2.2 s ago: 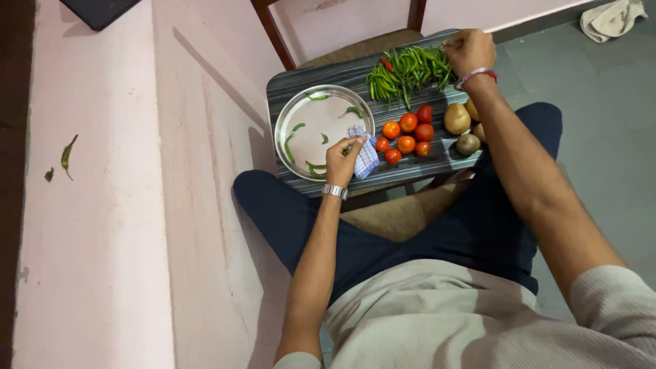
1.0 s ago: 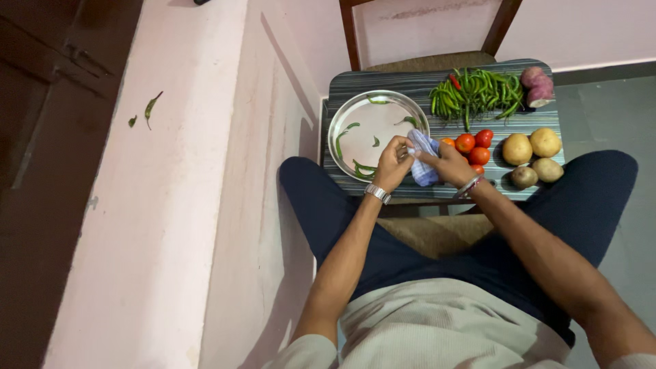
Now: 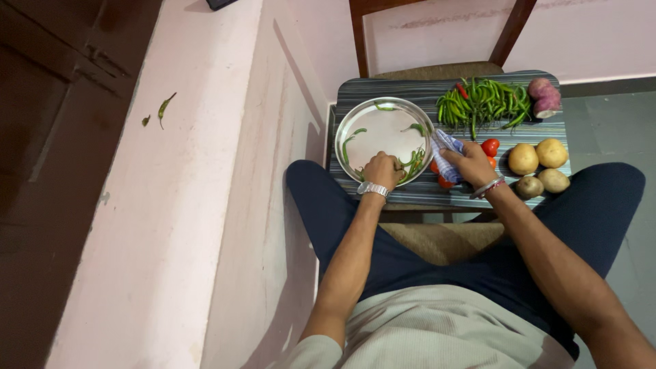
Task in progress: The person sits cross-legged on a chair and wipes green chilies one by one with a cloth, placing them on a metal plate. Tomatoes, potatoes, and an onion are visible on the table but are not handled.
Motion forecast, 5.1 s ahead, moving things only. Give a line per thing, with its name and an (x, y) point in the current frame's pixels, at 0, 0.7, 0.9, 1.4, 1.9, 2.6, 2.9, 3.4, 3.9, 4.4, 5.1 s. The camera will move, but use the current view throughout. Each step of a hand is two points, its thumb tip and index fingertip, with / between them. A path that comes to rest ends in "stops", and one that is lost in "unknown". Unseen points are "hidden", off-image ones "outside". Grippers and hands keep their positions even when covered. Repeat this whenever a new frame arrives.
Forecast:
blue and white checked cloth: (446, 156) (436, 161) (427, 163) (429, 150) (425, 154) (424, 153) (430, 150) (434, 148) (427, 152) (422, 158) (429, 154)
green chili: hidden (407, 152) (412, 154) (424, 159) (422, 161) (422, 163) (423, 158) (425, 155) (423, 159) (420, 159) (416, 159)
left hand: (403, 173)/(399, 169) (409, 153)/(413, 148) (414, 163)/(417, 158) (421, 164)/(426, 157) (423, 163)/(427, 161) (422, 166)/(427, 162) (420, 163)/(427, 160) (423, 163)/(428, 157) (422, 164)/(427, 158) (415, 164)/(423, 160) (412, 159)/(422, 154)
right hand: (443, 152)/(440, 153) (432, 157)/(429, 152) (425, 167)/(423, 152) (433, 159)/(432, 143) (429, 159)/(426, 145) (430, 161)/(427, 146) (435, 157)/(432, 142) (439, 154)/(436, 140) (432, 160)/(429, 144) (426, 166)/(423, 149) (431, 160)/(430, 145)

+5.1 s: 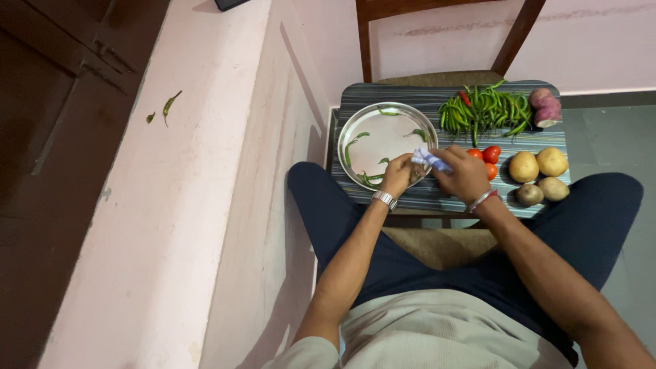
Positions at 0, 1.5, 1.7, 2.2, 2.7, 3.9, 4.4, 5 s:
left hand: (414, 164)/(423, 160) (418, 166)/(425, 165) (420, 166)/(426, 165) (420, 165)/(426, 167) (419, 165)/(427, 162) (414, 169)/(421, 167) (419, 171)/(429, 165) (425, 165)/(432, 172)

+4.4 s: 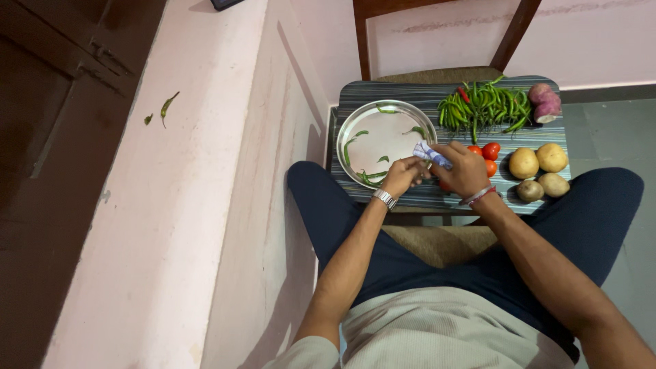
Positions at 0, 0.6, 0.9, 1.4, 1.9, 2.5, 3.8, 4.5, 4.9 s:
blue and white checked cloth: (432, 155) (430, 156) (431, 151) (424, 159) (421, 162) (451, 148) (419, 164) stops
green chili: (423, 162) (424, 164) (421, 158) hidden hidden (433, 154) (516, 111) (518, 91) hidden
left hand: (418, 170)/(429, 163) (424, 163)/(431, 170) (417, 162)/(426, 160) (421, 167)/(426, 169) (417, 165)/(421, 162) (426, 160)/(432, 157) (421, 156)/(421, 148) (419, 158)/(421, 153) (413, 159)/(421, 153)
right hand: (434, 163)/(432, 146) (432, 162)/(431, 148) (435, 160)/(434, 144) (428, 165)/(426, 151) (426, 171)/(421, 153) (447, 149)/(452, 138) (507, 114)/(516, 108) (517, 93)/(523, 93) (514, 99)/(516, 96)

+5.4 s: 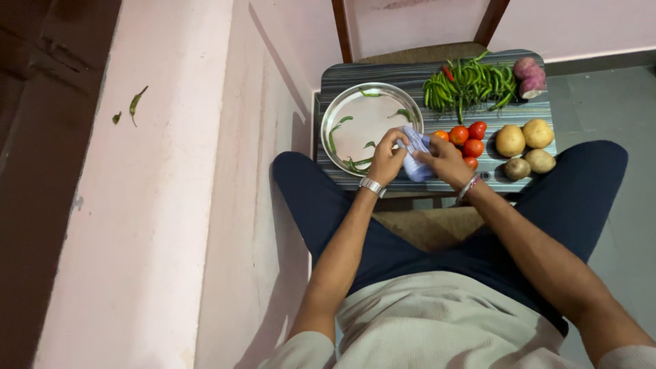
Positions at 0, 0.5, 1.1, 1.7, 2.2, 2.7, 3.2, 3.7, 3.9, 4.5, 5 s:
blue and white checked cloth: (415, 154) (433, 137) (427, 139) (412, 152) (418, 148) (423, 142) (417, 149) (421, 144) (420, 147) (424, 140) (424, 138)
green chili: hidden hidden (385, 140) hidden hidden (407, 143) (409, 144) (411, 145) (410, 144) (406, 141) (403, 140)
left hand: (404, 149)/(405, 144) (395, 158)/(399, 149) (393, 141)/(390, 132) (397, 139)/(398, 130) (406, 149)/(410, 144) (407, 146)/(410, 143) (407, 150)/(412, 147) (410, 149)/(414, 148) (411, 152)/(414, 149) (400, 145)/(405, 133) (395, 145)/(402, 137)
right hand: (415, 154)/(413, 145) (436, 138)/(432, 134) (430, 141)/(426, 136) (416, 151)/(409, 147) (421, 146)/(415, 140) (428, 142)/(425, 128) (415, 148)/(416, 134) (422, 145)/(422, 132) (421, 147)/(418, 131) (423, 145)/(422, 131) (422, 142)/(423, 126)

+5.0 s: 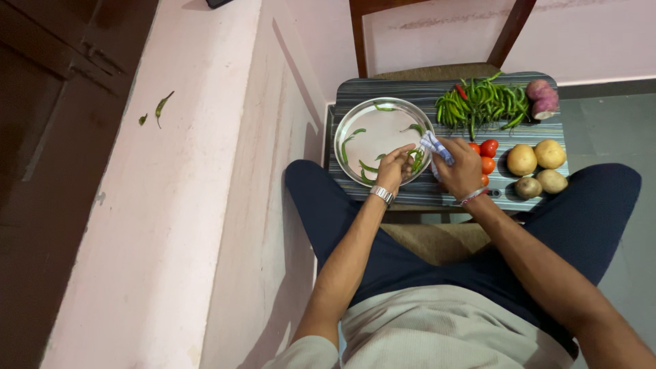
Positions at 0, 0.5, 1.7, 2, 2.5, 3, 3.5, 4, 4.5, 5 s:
blue and white checked cloth: (436, 151) (426, 158) (422, 159) (425, 155) (426, 151) (421, 157) (419, 160) (419, 160) (430, 152) (426, 155)
left hand: (406, 156)/(414, 149) (417, 163)/(422, 165) (418, 163)/(421, 165) (417, 160)/(422, 161) (421, 162)/(427, 162) (415, 162)/(419, 160) (410, 165)/(418, 161) (410, 164)/(419, 152) (409, 156)/(419, 149) (411, 155)/(417, 148)
right hand: (433, 154)/(436, 139) (425, 163)/(425, 147) (426, 165)/(423, 149) (428, 160)/(426, 146) (430, 160)/(429, 142) (426, 165)/(422, 149) (423, 168)/(419, 151) (425, 169)/(419, 150) (431, 160)/(430, 143) (430, 161)/(426, 145)

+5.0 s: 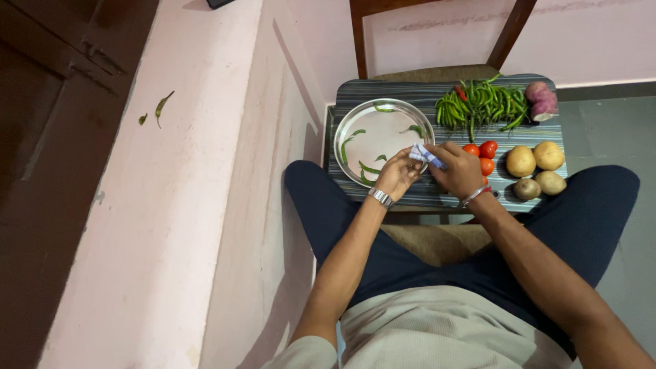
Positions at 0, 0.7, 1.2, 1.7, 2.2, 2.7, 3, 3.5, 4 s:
blue and white checked cloth: (425, 156) (424, 160) (430, 150) (428, 152) (424, 157) (437, 157) (429, 162) (431, 184) (425, 170)
green chili: hidden hidden (421, 158) (424, 162) (425, 156) (426, 151) (417, 146) (426, 155) (458, 127)
left hand: (411, 156)/(417, 149) (413, 160)/(420, 154) (415, 159)/(421, 154) (418, 163)/(426, 161) (418, 163)/(424, 161) (420, 159)/(429, 155) (414, 154)/(421, 151) (421, 160)/(430, 162) (409, 145)/(424, 156)
right hand: (430, 162)/(426, 146) (428, 165)/(424, 147) (433, 158)/(432, 143) (430, 161)/(431, 143) (427, 164)/(426, 147) (431, 155)/(435, 139) (425, 162)/(434, 135) (429, 159)/(426, 146) (463, 134)/(461, 128)

